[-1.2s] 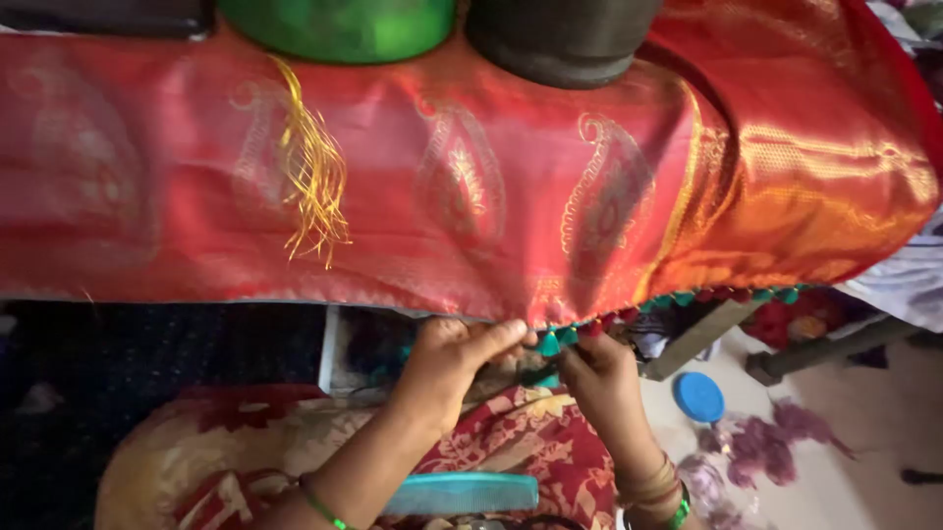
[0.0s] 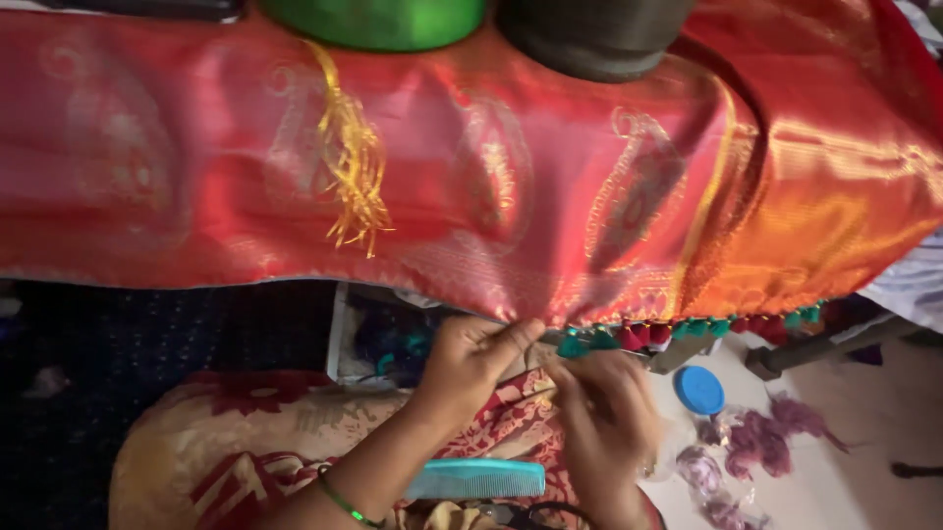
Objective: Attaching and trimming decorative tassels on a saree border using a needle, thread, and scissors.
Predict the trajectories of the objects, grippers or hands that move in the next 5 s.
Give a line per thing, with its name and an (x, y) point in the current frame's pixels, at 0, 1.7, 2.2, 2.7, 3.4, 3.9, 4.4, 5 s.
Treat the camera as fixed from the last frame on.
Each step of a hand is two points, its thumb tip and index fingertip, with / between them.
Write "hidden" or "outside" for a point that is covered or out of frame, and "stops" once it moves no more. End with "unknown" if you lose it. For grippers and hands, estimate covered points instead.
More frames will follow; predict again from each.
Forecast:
turquoise comb: (471, 478) (471, 478) (471, 478) (471, 478) (471, 478) (471, 478) (529, 409) (555, 386)
green silk thread bundle: hidden (584, 276) (715, 243) (530, 393) (510, 343) (509, 345) (512, 346) (515, 337)
red silk saree: (501, 184) (470, 177) (479, 174) (488, 179) (475, 185) (479, 196) (479, 181) (473, 167)
left hand: (531, 321)/(539, 346) (536, 296)/(557, 308) (542, 312)/(552, 313) (546, 332)/(554, 324) (511, 331)/(502, 321) (538, 305)/(533, 306) (543, 309)/(540, 317) (534, 305)/(539, 320)
right hand: (559, 368)/(573, 367) (689, 225)/(699, 230) unknown

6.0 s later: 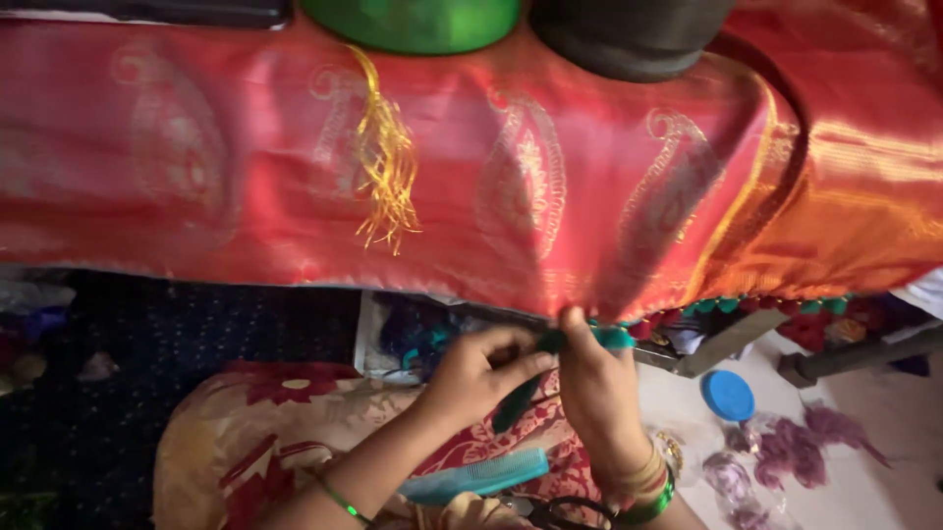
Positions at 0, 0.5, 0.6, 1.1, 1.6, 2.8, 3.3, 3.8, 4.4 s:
green silk thread bundle: (523, 386) (582, 368) (598, 372) (558, 362) (554, 358) hidden hidden hidden hidden
single gold thread strand: hidden hidden hidden hidden hidden (517, 244) hidden hidden (575, 381)
red silk saree: (508, 180) (517, 180) (519, 182) (524, 177) (514, 178) (521, 172) (534, 170) (539, 179) (523, 170)
left hand: (545, 355)/(546, 355) (564, 327)/(566, 340) (562, 336)/(570, 335) (567, 329)/(585, 340) (564, 324)/(565, 328) (574, 309)/(582, 311) (580, 318)/(585, 334) (590, 337)/(600, 350) (583, 333)/(595, 345)
right hand: (575, 313)/(558, 327) (615, 377)/(571, 382) (622, 393)/(590, 408) (574, 365)/(542, 367) (583, 327)/(559, 337) (547, 297)/(550, 290) (690, 447)/(678, 437) (858, 490)/(863, 458) (594, 427)/(585, 405)

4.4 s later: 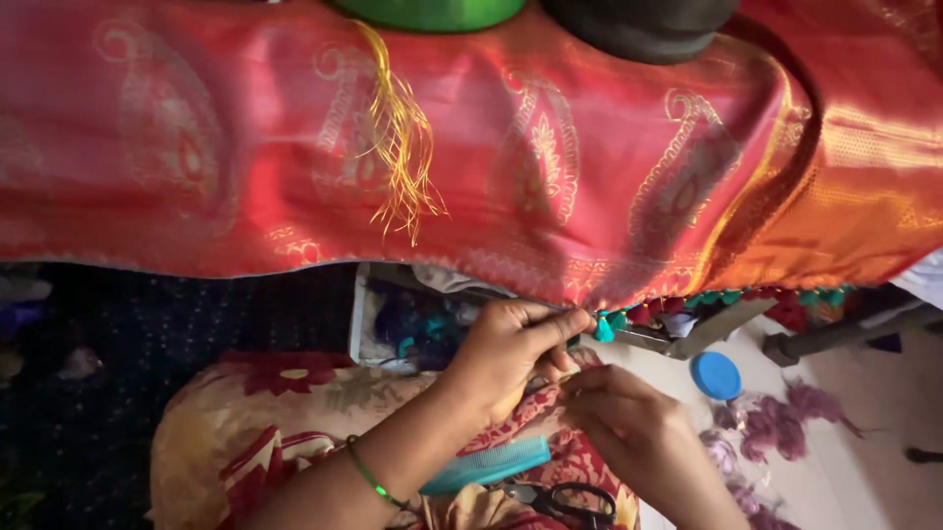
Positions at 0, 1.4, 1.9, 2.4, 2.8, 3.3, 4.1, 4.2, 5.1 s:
green silk thread bundle: hidden (534, 374) (540, 371) (547, 367) (527, 368) (522, 321) (536, 357) (529, 356) (526, 354)
single gold thread strand: (567, 368) hidden (556, 378) (555, 357) (557, 310) (561, 313) (565, 317) (566, 313) hidden
red silk saree: (516, 155) (503, 161) (510, 159) (518, 152) (537, 153) (524, 142) (527, 157) (524, 150) (541, 171)
left hand: (576, 320)/(587, 332) (560, 318)/(576, 322) (561, 308)/(573, 320) (563, 303)/(568, 312) (580, 334)/(574, 330) (545, 296)/(552, 283) (556, 323)/(561, 315) (550, 320)/(555, 312) (549, 319)/(551, 315)
right hand: (586, 413)/(578, 391) (551, 381)/(534, 315) (596, 435)/(605, 363) (580, 377)/(575, 364) (626, 306)/(610, 291) (568, 267)/(569, 256) (590, 323)/(593, 315) (606, 317)/(604, 303) (569, 328)/(569, 305)

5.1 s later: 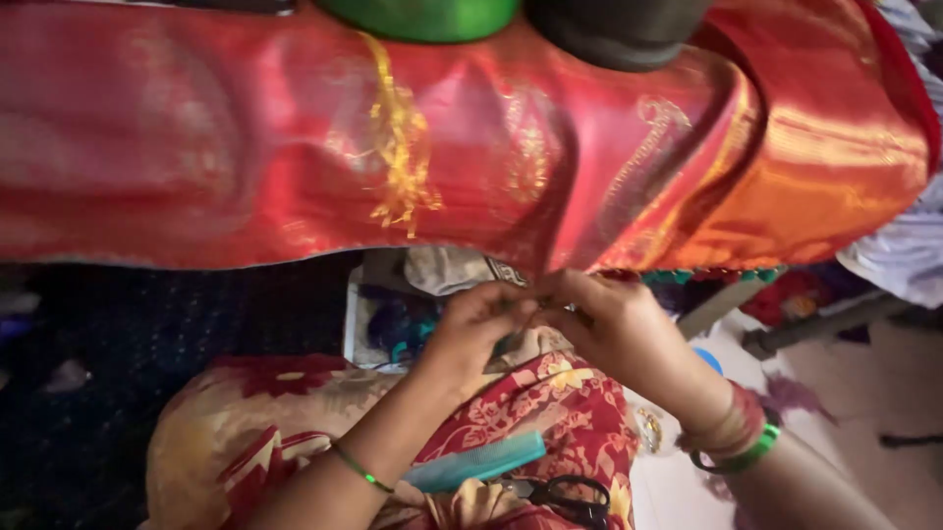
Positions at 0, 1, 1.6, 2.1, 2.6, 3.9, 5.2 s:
green silk thread bundle: (505, 342) (563, 349) (579, 332) stops
single gold thread strand: hidden (562, 310) (543, 305) (544, 298) (538, 307) (545, 313) (549, 315)
left hand: (528, 313)/(531, 309) (555, 317)/(556, 312) (552, 323)/(533, 313) (525, 284)/(533, 293) (516, 315)/(524, 296) (551, 333)/(543, 330) (544, 330)/(543, 332)
right hand: (546, 317)/(545, 296) (582, 307)/(580, 306) (558, 308)/(557, 316) (565, 311)/(562, 309) (557, 315)/(554, 314) (556, 311)/(564, 315) (566, 333)/(568, 316)

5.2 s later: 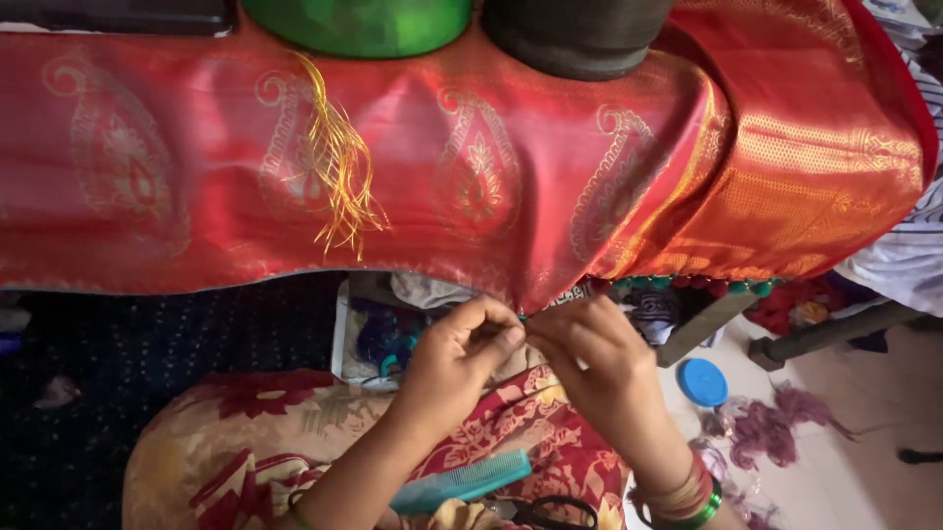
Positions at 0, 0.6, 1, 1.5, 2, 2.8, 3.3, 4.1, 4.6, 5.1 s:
black-handled scissors: (533, 512) (533, 512) (533, 512) (533, 512) (533, 512) (533, 512) (533, 512) (533, 512) (584, 526) (592, 490)
single gold thread strand: (522, 321) (532, 326) (528, 313) (531, 320) (522, 317) (511, 308) (535, 323) (505, 313) (508, 282) (511, 300)
left hand: (519, 336)/(518, 337) (512, 349)/(516, 343) (532, 355)/(533, 339) (512, 326)/(514, 316) (514, 312)/(503, 310) (504, 322)/(507, 314) (526, 332)/(525, 331) (491, 321)/(481, 320) (493, 290)/(493, 295) (504, 313)/(500, 311)
right hand: (537, 340)/(537, 322) (567, 307)/(557, 301) (538, 336)/(536, 333) (555, 333)/(550, 323) (565, 336)/(549, 323) (529, 331)/(515, 307) (546, 352)/(544, 322) (564, 399)/(559, 391) outside unknown

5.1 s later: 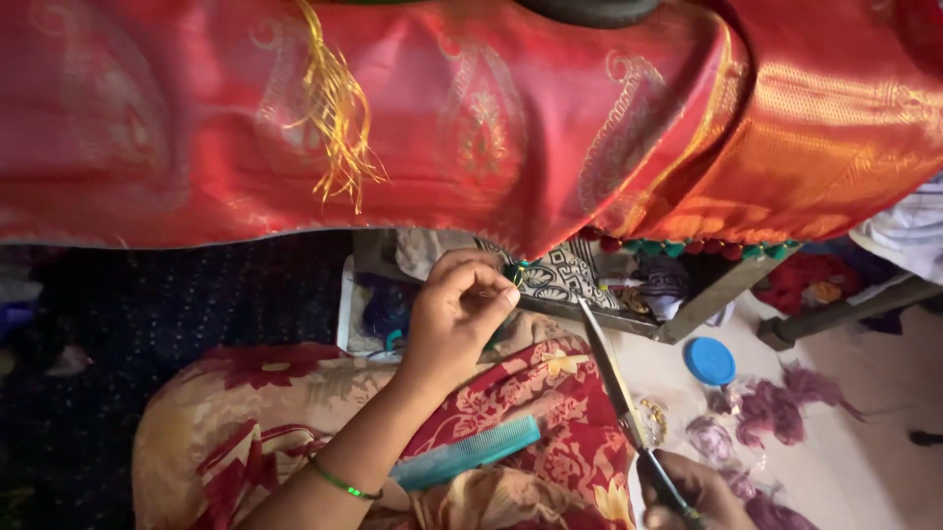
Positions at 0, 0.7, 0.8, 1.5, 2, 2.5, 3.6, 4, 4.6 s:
black-handled scissors: (598, 473) (614, 414) (625, 405) (612, 327) (615, 396) (547, 473) stops
green silk thread bundle: (510, 280) (471, 334) (472, 332) (489, 311) (474, 350) (409, 399) (691, 277) (709, 367) hidden
red silk saree: (479, 130) (479, 130) (479, 130) (479, 130) (479, 130) (479, 130) (466, 146) (464, 136) (479, 138)
left hand: (511, 295)/(507, 293) (491, 282)/(485, 263) (502, 273)/(502, 251) (506, 284)/(513, 288) (473, 346)/(479, 354) (402, 446)/(413, 455) (508, 237)/(530, 245) (553, 260)/(560, 262) (499, 235)/(521, 252)

